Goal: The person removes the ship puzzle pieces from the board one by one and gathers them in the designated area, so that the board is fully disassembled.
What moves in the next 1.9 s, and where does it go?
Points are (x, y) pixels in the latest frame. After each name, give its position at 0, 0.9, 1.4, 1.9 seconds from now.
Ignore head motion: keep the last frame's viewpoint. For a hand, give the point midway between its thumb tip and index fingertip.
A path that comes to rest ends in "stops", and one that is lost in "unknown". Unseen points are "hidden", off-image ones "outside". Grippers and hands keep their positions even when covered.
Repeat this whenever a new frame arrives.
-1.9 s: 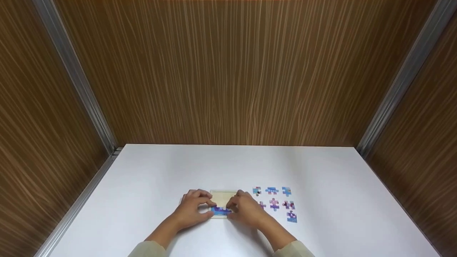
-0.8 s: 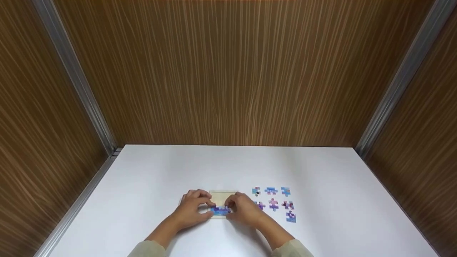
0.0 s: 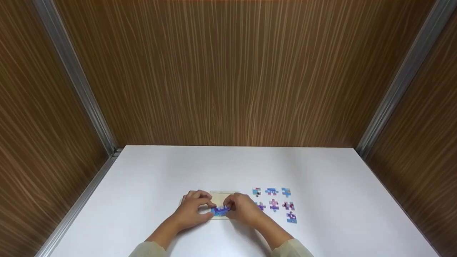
wide blue edge puzzle piece: (222, 211) (227, 211) (232, 211) (236, 210)
right hand: (230, 210) (235, 209) (239, 209) (243, 210)

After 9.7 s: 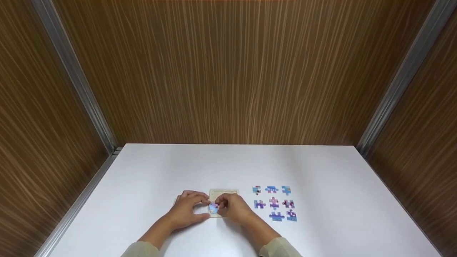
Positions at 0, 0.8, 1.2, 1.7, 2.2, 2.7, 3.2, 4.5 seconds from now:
light blue corner puzzle piece with purple tab: (214, 208) (217, 205) (224, 204) (230, 206) (244, 205) (259, 206) (260, 216) (260, 217)
right hand: (222, 207) (225, 204) (230, 204) (238, 205) (251, 206) (265, 207) (267, 216) (266, 217)

